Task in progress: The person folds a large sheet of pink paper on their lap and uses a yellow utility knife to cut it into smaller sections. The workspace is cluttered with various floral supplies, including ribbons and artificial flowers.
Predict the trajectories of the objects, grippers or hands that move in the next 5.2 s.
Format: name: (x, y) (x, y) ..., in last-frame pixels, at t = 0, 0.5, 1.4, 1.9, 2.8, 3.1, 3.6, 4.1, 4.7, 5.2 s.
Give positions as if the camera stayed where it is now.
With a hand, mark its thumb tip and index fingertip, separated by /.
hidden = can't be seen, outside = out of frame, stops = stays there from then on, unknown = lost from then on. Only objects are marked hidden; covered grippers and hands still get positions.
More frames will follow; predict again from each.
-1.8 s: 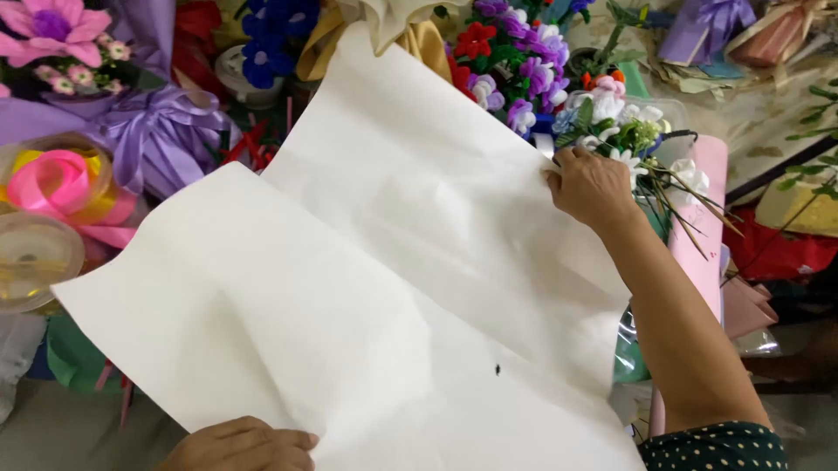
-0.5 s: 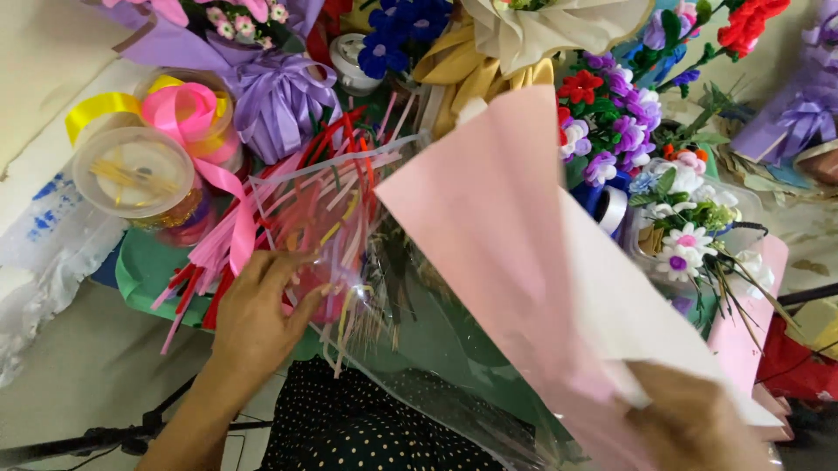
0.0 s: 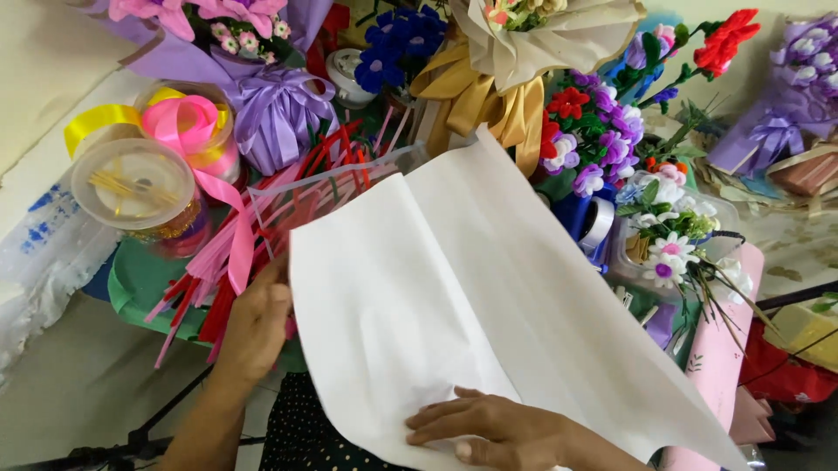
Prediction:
large pink and white paper sheet: (478, 321) (458, 323) (431, 319) (447, 310) (424, 301) (425, 303) (417, 312) (449, 279) (451, 290) (441, 297)
clear cellophane sheet with pale blue border: (380, 177) (360, 177) (362, 184) (446, 286) (435, 259) (442, 260) (449, 267) (461, 258) (461, 255) (453, 256)
left hand: (277, 290)/(299, 246) (297, 325)/(289, 308) (294, 337)/(286, 349) (295, 331)/(299, 320) (271, 231)/(264, 256) (282, 246)/(266, 261) (278, 248)/(262, 264) (294, 247)/(290, 231) (285, 319)/(251, 357) (276, 313)/(233, 346)
right hand: (456, 446)/(410, 442) (543, 242)/(558, 216) (523, 233)/(528, 241) (634, 303)/(626, 301) (598, 214)/(607, 221) (605, 228)/(629, 205) (531, 290)/(540, 285) (590, 219)/(601, 234) (550, 216)/(563, 215) (500, 274)/(518, 227)

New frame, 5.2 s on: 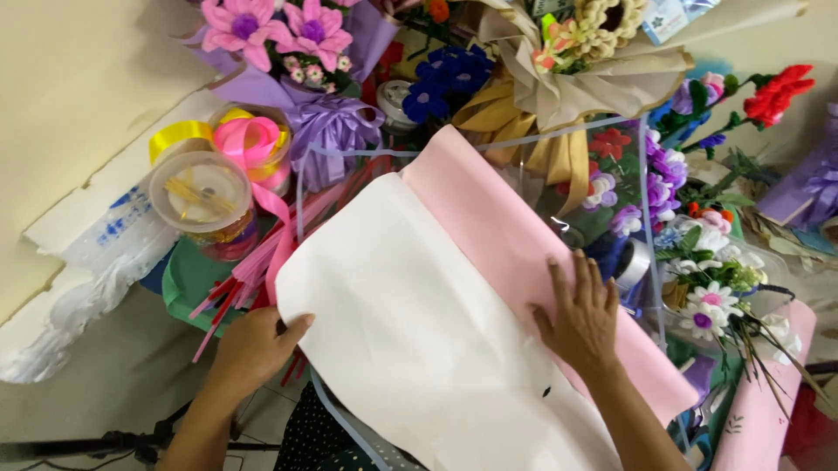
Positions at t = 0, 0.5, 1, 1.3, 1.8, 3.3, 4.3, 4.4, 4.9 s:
large pink and white paper sheet: (471, 321) (459, 321) (450, 318) (455, 322) (443, 320) (467, 314) (511, 361) (503, 368) (459, 382)
clear cellophane sheet with pale blue border: (484, 281) (473, 284) (477, 286) (477, 286) (477, 286) (477, 286) (473, 296) (476, 292) (459, 298)
left hand: (312, 319)/(270, 347) (288, 319)/(253, 348) (289, 314)/(262, 341) (287, 318)/(256, 347) (284, 313)/(267, 327) outside/(466, 457) (373, 430)/(410, 420) (345, 470)/(383, 423) (258, 439)/(296, 407)
right hand: (532, 304)/(554, 258) (546, 288)/(563, 251) (527, 355)/(545, 310) (528, 356)/(550, 310) (569, 383)/(594, 339) (692, 377)/(692, 373) (733, 466)/outside outside outside

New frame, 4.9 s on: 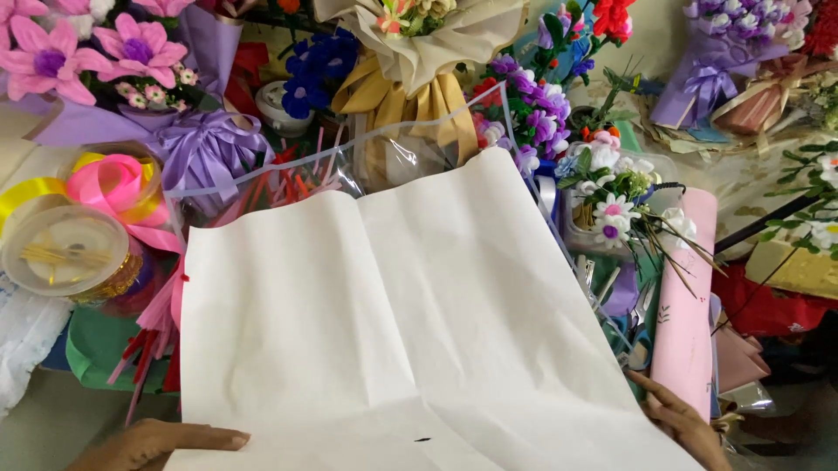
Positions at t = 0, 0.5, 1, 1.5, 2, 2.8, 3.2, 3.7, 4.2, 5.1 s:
large pink and white paper sheet: (406, 360) (392, 374) (385, 376) (391, 366) (387, 359) (366, 334) (376, 335) (354, 333) (371, 335) (405, 341)
clear cellophane sheet with pale blue border: (380, 281) (367, 295) (370, 280) stops
left hand: outside/(243, 438) outside/(187, 429) outside/(176, 430) (22, 461)/(76, 416) (117, 371)/(143, 356) (187, 384)/(174, 420) (286, 309)/(260, 265) (404, 264)/(370, 248) (410, 258)/(413, 251) (397, 256)/(396, 249)
right hand: (649, 398)/(634, 374) (634, 363)/(649, 340) (614, 373)/(586, 345) (606, 358)/(565, 346) (591, 383)/(580, 376) (566, 362)/(581, 382) (569, 359)/(580, 373) (556, 349)/(561, 349) (551, 302)/(540, 288) (611, 295)/(609, 303)

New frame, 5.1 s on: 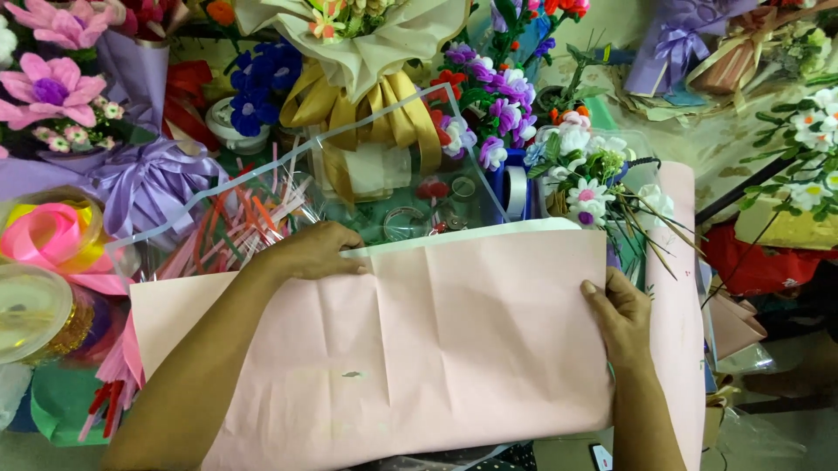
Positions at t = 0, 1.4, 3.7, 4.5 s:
large pink and white paper sheet: (380, 360) (416, 344) (372, 117) (398, 297)
left hand: (362, 272)/(362, 263) (368, 275)/(376, 273) (237, 196)/(217, 277) (358, 363)/(345, 411)
right hand: (588, 286)/(586, 295) (632, 251)/(626, 259) (665, 103)/outside (470, 218)/(475, 226)

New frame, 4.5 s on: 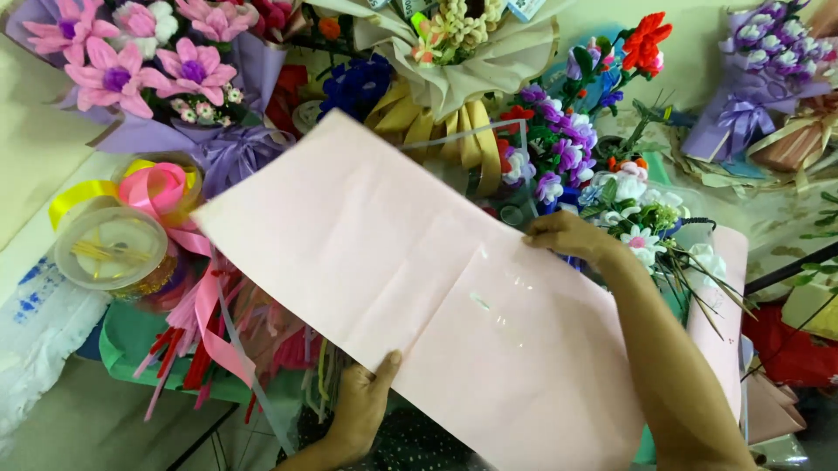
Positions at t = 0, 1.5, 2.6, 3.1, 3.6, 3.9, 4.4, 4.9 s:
large pink and white paper sheet: (445, 301) (409, 301) (416, 312) (403, 328) (401, 334) (411, 336) (402, 320) (380, 336)
left hand: (398, 355)/(378, 398) (381, 367)/(373, 397) (240, 300)/(232, 285) (216, 330)/(141, 289) (425, 248)/(411, 244) (371, 237)/(361, 236) (241, 178)/(189, 176) (403, 248)/(384, 245)
right hand: (525, 239)/(527, 248) (460, 234)/(462, 243) (460, 236)/(472, 247) (431, 240)/(444, 248) (431, 244)/(430, 249) (446, 246)/(443, 249) (448, 236)/(476, 241) (410, 236)/(422, 242)

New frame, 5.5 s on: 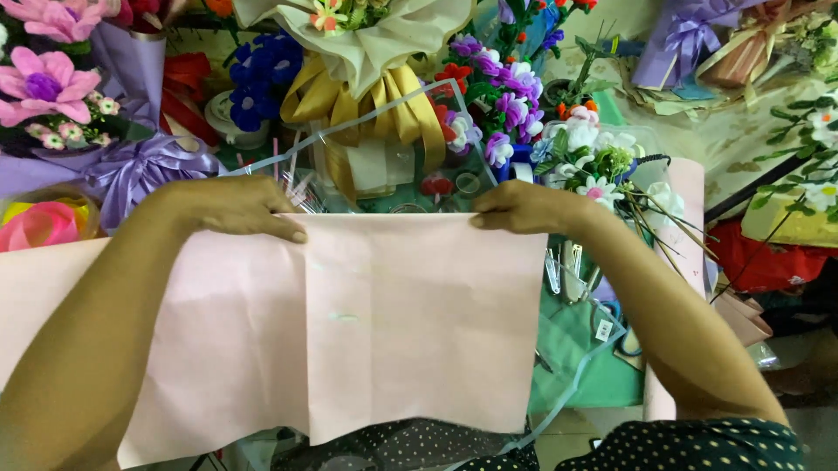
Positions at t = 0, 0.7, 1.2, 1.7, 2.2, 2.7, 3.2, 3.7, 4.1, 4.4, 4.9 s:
large pink and white paper sheet: (304, 327) (335, 281) (416, 235) (417, 254) (372, 297) (383, 314) (379, 318) (385, 313) (388, 304) (423, 287) (457, 291)
left hand: (291, 234)/(283, 244) (319, 212)/(298, 210) (273, 242)/(253, 235) unknown
right hand: (477, 221)/(488, 229) (515, 135)/(537, 156) (640, 114)/(640, 111) (805, 380)/(736, 340) (603, 351)/(596, 322) (574, 283)/(563, 275) (567, 282)/(568, 280) (589, 284)/(590, 292) (597, 252)/(595, 264) (635, 239)/(637, 265) (741, 202)/(742, 221)

